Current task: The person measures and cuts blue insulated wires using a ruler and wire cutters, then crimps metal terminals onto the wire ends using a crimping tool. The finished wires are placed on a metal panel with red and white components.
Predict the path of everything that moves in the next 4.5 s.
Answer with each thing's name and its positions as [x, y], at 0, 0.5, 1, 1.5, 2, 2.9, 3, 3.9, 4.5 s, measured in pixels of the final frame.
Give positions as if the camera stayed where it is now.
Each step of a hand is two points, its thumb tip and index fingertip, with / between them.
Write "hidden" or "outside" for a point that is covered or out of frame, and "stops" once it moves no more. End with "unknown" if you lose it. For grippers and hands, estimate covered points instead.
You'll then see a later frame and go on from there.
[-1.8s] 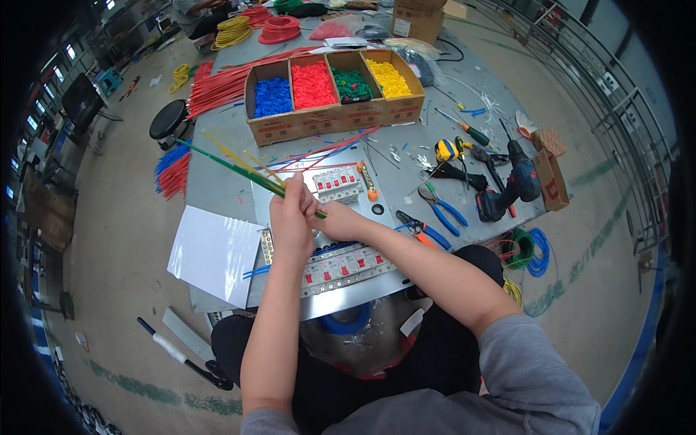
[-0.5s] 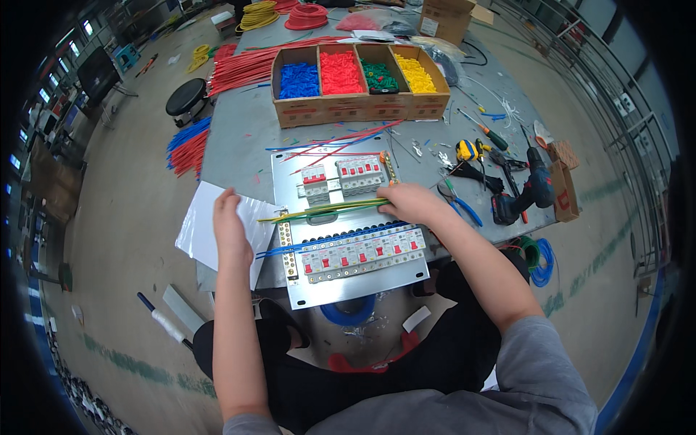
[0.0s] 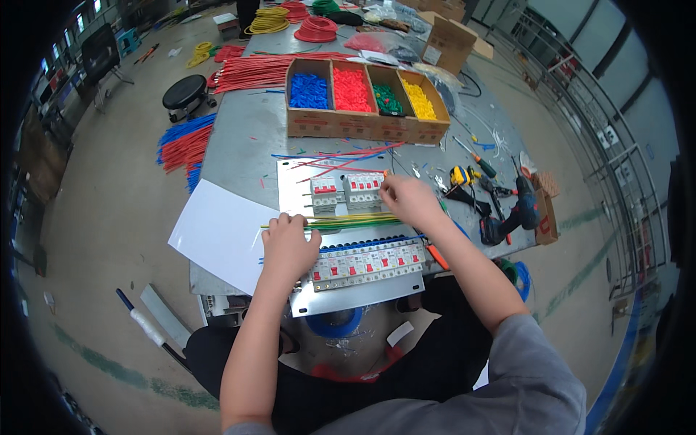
single blue wire: [324, 157] [318, 157] [381, 186] [420, 177] [435, 182] [417, 177] [416, 177] [409, 184] [409, 187]
left hand: [312, 233]/[302, 226] [305, 216]/[294, 213] [358, 203]/[357, 197] [390, 218]/[395, 230] [401, 225]/[399, 242] [380, 217]/[378, 236] [380, 217]/[377, 235] [373, 228]/[369, 248] [368, 238]/[364, 258]
right hand: [384, 198]/[388, 194] [364, 159]/[362, 154] [410, 161]/[407, 158] [401, 186]/[390, 182] [441, 156]/[422, 170] [425, 156]/[422, 136] [423, 154]/[421, 132] [425, 144]/[423, 124] [426, 143]/[424, 126]

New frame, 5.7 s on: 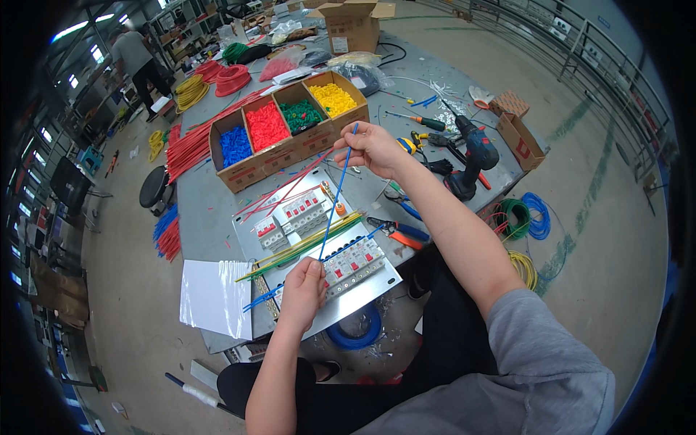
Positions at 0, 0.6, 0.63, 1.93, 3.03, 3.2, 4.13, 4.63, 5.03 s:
single blue wire: [338, 194] [326, 193] [323, 194] [316, 179] [312, 169] [314, 176] [310, 197] [310, 185] [317, 199]
left hand: [317, 260]/[322, 277] [308, 257]/[314, 277] [307, 255]/[313, 276] [296, 247]/[304, 269] [291, 249]/[303, 280] [295, 249]/[307, 280] [299, 252]/[303, 270] [300, 257]/[302, 273] [305, 264]/[304, 279]
right hand: [345, 133]/[341, 135] [334, 145]/[326, 151] [330, 149]/[323, 155] [312, 166]/[304, 176] [294, 203]/[293, 189] [301, 192]/[298, 179] [297, 219]/[294, 211] [294, 215]/[288, 210] [312, 177]/[304, 194]

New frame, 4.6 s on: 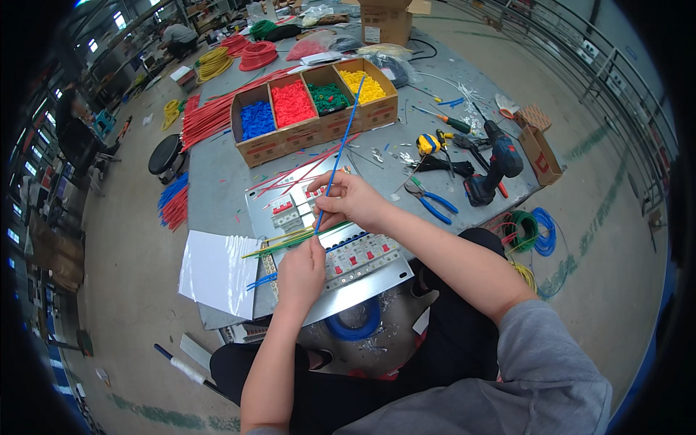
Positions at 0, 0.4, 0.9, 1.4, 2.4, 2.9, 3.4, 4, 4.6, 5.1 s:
single blue wire: [336, 166] [341, 182] [354, 185] [350, 199] [348, 192] [346, 193] [346, 194] [344, 184] [374, 156] [349, 160]
left hand: [317, 239]/[315, 256] [321, 247]/[317, 262] [321, 263]/[315, 277] [320, 272]/[314, 284] [310, 268]/[308, 258] [308, 264]/[317, 268] [310, 265]/[324, 272] [312, 247]/[324, 259] [342, 218]/[338, 246] [322, 224]/[321, 252]
right hand: [317, 195]/[310, 190] [339, 159]/[328, 175] [370, 129]/[371, 118] [384, 123]/[371, 136] [377, 127]/[373, 130] [389, 114]/[375, 119] [390, 113]/[377, 119] [361, 131]/[350, 140] [393, 100]/[385, 102] [358, 129]/[354, 125]

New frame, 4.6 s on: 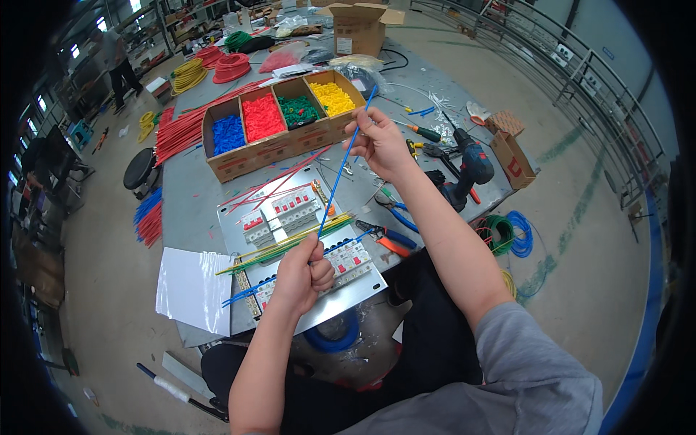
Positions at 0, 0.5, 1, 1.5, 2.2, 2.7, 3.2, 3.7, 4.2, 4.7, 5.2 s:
single blue wire: [341, 170] [316, 174] [300, 195] [288, 262] hidden hidden hidden hidden hidden hidden hidden
blue wire bundle: [328, 250] [328, 250] [328, 250] [328, 250] [295, 265] [294, 260] [268, 246] [287, 160] [258, 196] [258, 195] [190, 205]
left hand: [311, 232]/[308, 260] [292, 239]/[291, 267] [266, 255]/[274, 273] [238, 296]/[238, 294] [255, 293]/[261, 281] [250, 282]/[251, 275] [237, 264]/[234, 256] [274, 222]/[258, 197] [279, 215]/[289, 215] [274, 222]/[282, 215] [229, 210]/[233, 205]
right hand: [361, 112]/[352, 114] [325, 143]/[322, 139] [316, 149]/[309, 157] [336, 219]/[337, 220] [348, 235]/[346, 237] [331, 237]/[334, 235] [301, 246]/[313, 240] [280, 224]/[299, 232] [272, 251]/[267, 244] [269, 246]/[264, 234] [258, 230]/[261, 245]

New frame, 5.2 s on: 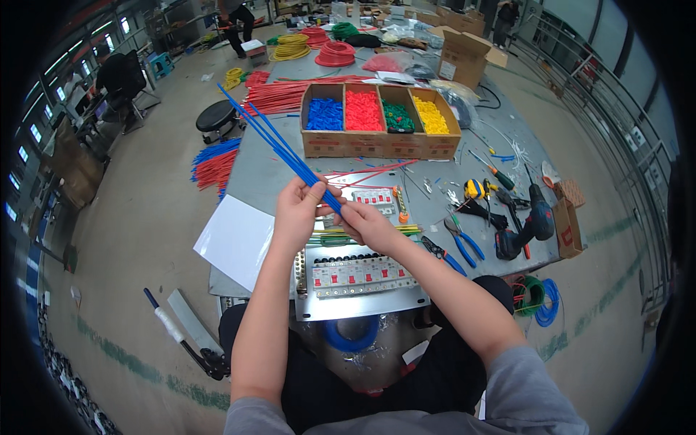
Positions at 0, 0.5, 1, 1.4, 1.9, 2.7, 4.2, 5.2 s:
blue wire bundle: [294, 163] [308, 173] [324, 185] [316, 262] [313, 278] [344, 247] [354, 296] [383, 304]
orange and blue wire stripper: [442, 256] [442, 256] [442, 256] [442, 256] [442, 256] [443, 258] [413, 251] [447, 223]
left hand: [324, 183]/[328, 180] [340, 199]/[337, 196] [339, 205]/[321, 194] [381, 269]/[386, 244] [379, 268]/[373, 265] [347, 255]/[344, 246] [356, 227]/[360, 232] [398, 257]/[406, 246]
right hand: [342, 211]/[339, 225] [358, 227]/[355, 248] [378, 232]/[381, 246] [390, 257]/[392, 263] [399, 229]/[393, 238] [443, 266]/[453, 256] [422, 220]/[381, 237] [403, 250]/[411, 218]

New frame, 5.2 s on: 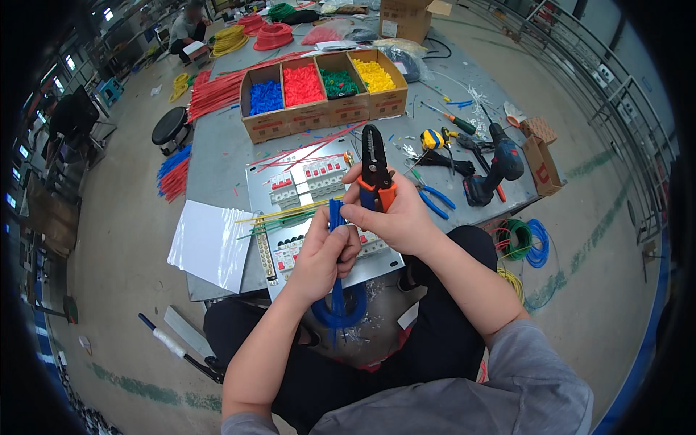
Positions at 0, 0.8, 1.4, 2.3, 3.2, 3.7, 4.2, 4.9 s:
blue wire bundle: [337, 277] [320, 261] [318, 270] [325, 269] [300, 267] [278, 285] [287, 285] [296, 285]
orange and blue wire stripper: [376, 177] [374, 181] [366, 206] [374, 217] [409, 183] [474, 172] [482, 171] [487, 200]
left hand: [343, 225]/[352, 211] [311, 209]/[327, 226] [307, 211]/[321, 226] [323, 231]/[334, 237] [282, 223]/[295, 230] [247, 243]/[260, 249] [259, 241]/[271, 247] [274, 233]/[283, 243]
right hand: [343, 216]/[347, 180] [370, 169]/[349, 175] [370, 232]/[344, 210] [379, 249]/[343, 224] [420, 219]/[379, 188] [478, 189]/[456, 158] [489, 193]/[468, 166] [495, 224]/[472, 201]

